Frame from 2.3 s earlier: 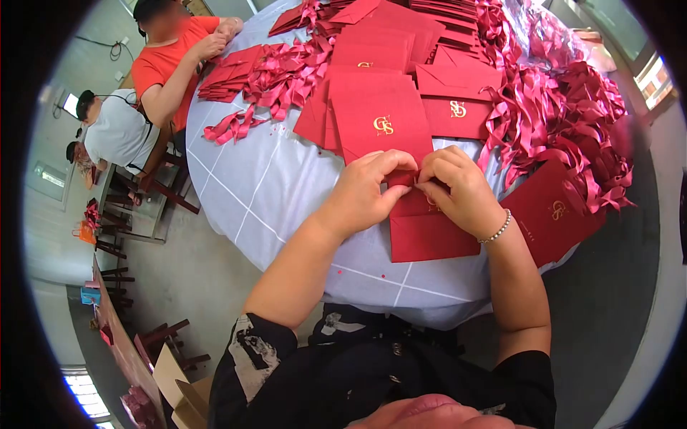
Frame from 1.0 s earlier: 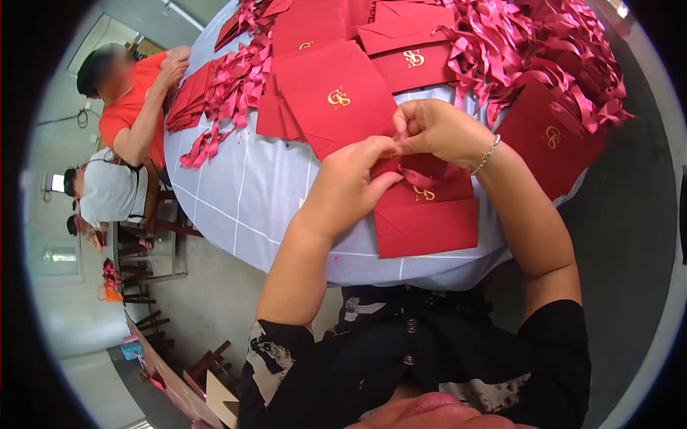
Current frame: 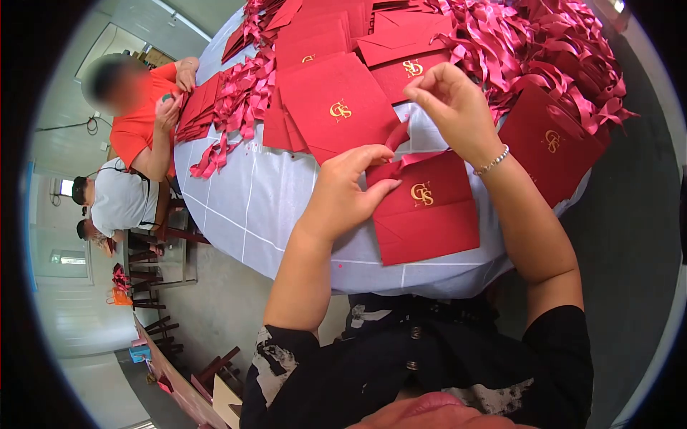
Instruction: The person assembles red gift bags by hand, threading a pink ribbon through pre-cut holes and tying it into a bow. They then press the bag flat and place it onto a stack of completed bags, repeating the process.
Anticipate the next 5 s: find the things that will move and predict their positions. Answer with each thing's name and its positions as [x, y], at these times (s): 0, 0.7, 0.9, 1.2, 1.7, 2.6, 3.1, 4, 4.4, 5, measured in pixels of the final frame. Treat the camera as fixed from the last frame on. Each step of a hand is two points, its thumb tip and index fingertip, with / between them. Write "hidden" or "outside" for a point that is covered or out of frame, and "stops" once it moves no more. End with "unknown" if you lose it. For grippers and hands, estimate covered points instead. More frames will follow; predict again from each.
red gift bag with gold logo: [423, 208] [387, 204] [395, 209] [399, 217] [414, 229] [387, 194] [387, 196] [407, 204] [421, 220] [410, 233]
pink satin ribbon: [398, 139] [415, 151] [417, 146] [416, 137] [450, 175] [399, 188] [392, 196] [415, 199] [417, 155] [397, 154]
left hand: [394, 183]/[392, 157] [355, 164]/[337, 170] [358, 177]/[344, 168] [367, 188]/[371, 153] [397, 202]/[387, 183] [366, 163]/[355, 151] [371, 167]/[364, 156] [377, 182]/[380, 172] [388, 205]/[391, 193] [395, 195]/[393, 190]
right hand: [408, 101]/[417, 99] [439, 153]/[443, 140] [455, 123]/[458, 110] [450, 82]/[443, 65] [421, 120]/[409, 112] [388, 149]/[390, 144] [384, 148]/[388, 147] [391, 152]/[387, 142] [389, 115]/[383, 108] [386, 137]/[384, 146]

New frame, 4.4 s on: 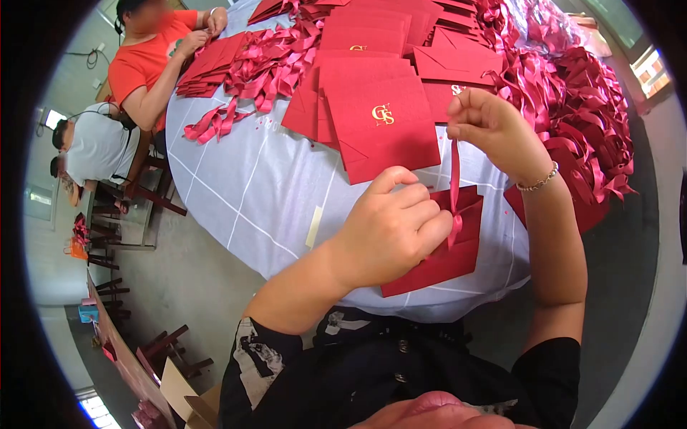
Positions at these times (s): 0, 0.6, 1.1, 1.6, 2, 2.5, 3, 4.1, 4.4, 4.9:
red gift bag with gold logo: [449, 247] [432, 256] [415, 240] [403, 198] [408, 203] [410, 216] [406, 217] [418, 231] [419, 220] [421, 212]
pink satin ribbon: [455, 182] [436, 176] [425, 140] [417, 133] [422, 139] [441, 150] hidden hidden hidden [450, 145]
pink satin ribbon: hidden hidden hidden hidden [453, 136] [417, 165] [419, 214] [455, 235] [452, 218] [461, 227]
left hand: [430, 228]/[440, 218] [434, 218]/[435, 213] [376, 180]/[369, 159] [373, 142]/[365, 127] [397, 176]/[393, 149] [400, 175]/[408, 135] [413, 176]/[403, 107] [396, 206]/[394, 181] [390, 198]/[387, 179] [392, 188]/[386, 170]
right hand: [445, 137]/[441, 128] [428, 156]/[423, 164] [489, 104]/[475, 105] [498, 129]/[498, 122] [446, 149]/[446, 144] [435, 198]/[414, 186] [426, 162]/[412, 158] [420, 175]/[428, 171] [429, 165]/[424, 153] [415, 179]/[415, 179]

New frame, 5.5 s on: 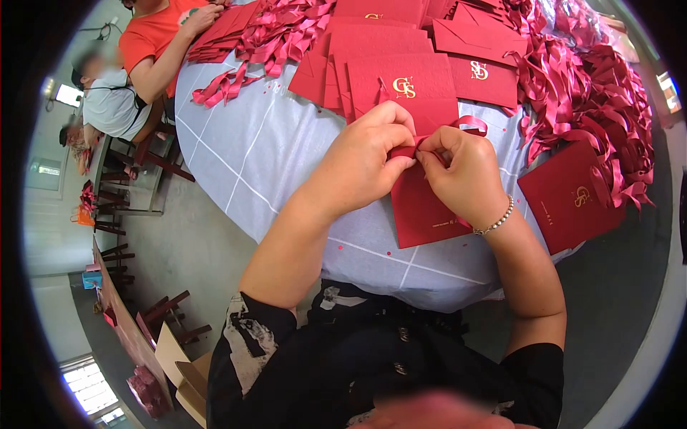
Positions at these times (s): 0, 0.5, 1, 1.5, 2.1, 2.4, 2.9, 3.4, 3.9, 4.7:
pink satin ribbon: [470, 123] [494, 122] hidden hidden [479, 126] [457, 119] [451, 119] [453, 122] stops
pink satin ribbon: [464, 220] [456, 203] [447, 202] [438, 167] [423, 173] [457, 166] [484, 142] [452, 202] stops
left hand: [408, 162]/[405, 149] [415, 160]/[417, 146] [413, 156]/[413, 144] [404, 158]/[405, 144] [429, 143]/[428, 129] [424, 156]/[422, 141] [417, 162]/[415, 144] [428, 164]/[420, 148] [432, 159]/[422, 144] [430, 162]/[433, 147]
right hand: [422, 155]/[424, 152] [436, 149]/[440, 134] [430, 134]/[435, 133] [426, 75]/[441, 76] [421, 185]/[419, 176] [481, 179]/[478, 171] [555, 120]/[555, 116] [460, 157]/[461, 151] [452, 160]/[457, 158] [451, 158]/[457, 152]

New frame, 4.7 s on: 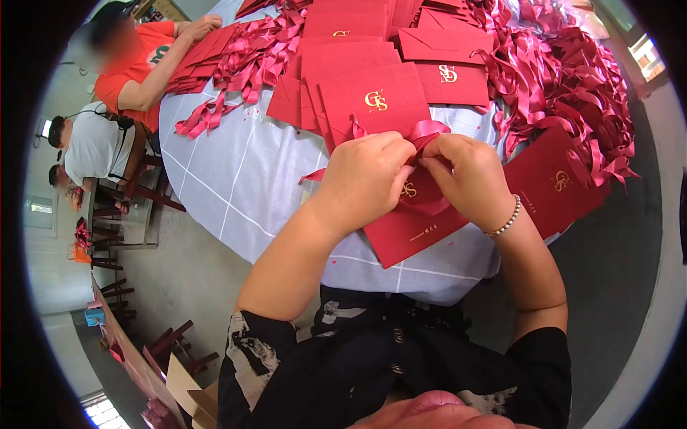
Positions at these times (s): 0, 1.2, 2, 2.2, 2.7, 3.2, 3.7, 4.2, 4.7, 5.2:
red gift bag with gold logo: [413, 209] [400, 249] [444, 209] [551, 182] [551, 202] stops
pink satin ribbon: [427, 129] hidden [451, 136] hidden hidden hidden hidden hidden hidden hidden
pink satin ribbon: [429, 207] [347, 179] [409, 129] hidden hidden hidden hidden hidden hidden hidden
red gift bag with gold logo: [376, 102] [376, 102] [376, 102] [376, 102] [378, 114] [386, 132] [389, 144] [377, 173] [368, 184] [370, 177]
bunch of pink ribbons: [515, 77] [515, 77] [515, 77] [515, 77] [515, 77] [516, 57] [525, 37] [467, 153] [467, 142] [467, 142]
pink satin ribbon: hidden hidden hidden hidden hidden hidden hidden hidden [412, 202] [373, 150]
left hand: [407, 170]/[408, 155] [424, 210]/[419, 203] [431, 178]/[431, 163] [405, 146]/[400, 112] [377, 138]/[336, 80] [361, 127]/[332, 98] [353, 129]/[343, 106] [335, 146]/[338, 127] [327, 161]/[325, 148] [332, 143]/[332, 131]
right hand: [427, 163]/[432, 157] [375, 143]/[377, 132] [480, 198]/[484, 188] [575, 214]/[582, 204] [562, 207]/[593, 196] [488, 78]/[505, 47] [531, 17]/[533, 9] [490, 168]/[520, 138] [422, 227]/[412, 218] [373, 151]/[372, 145]

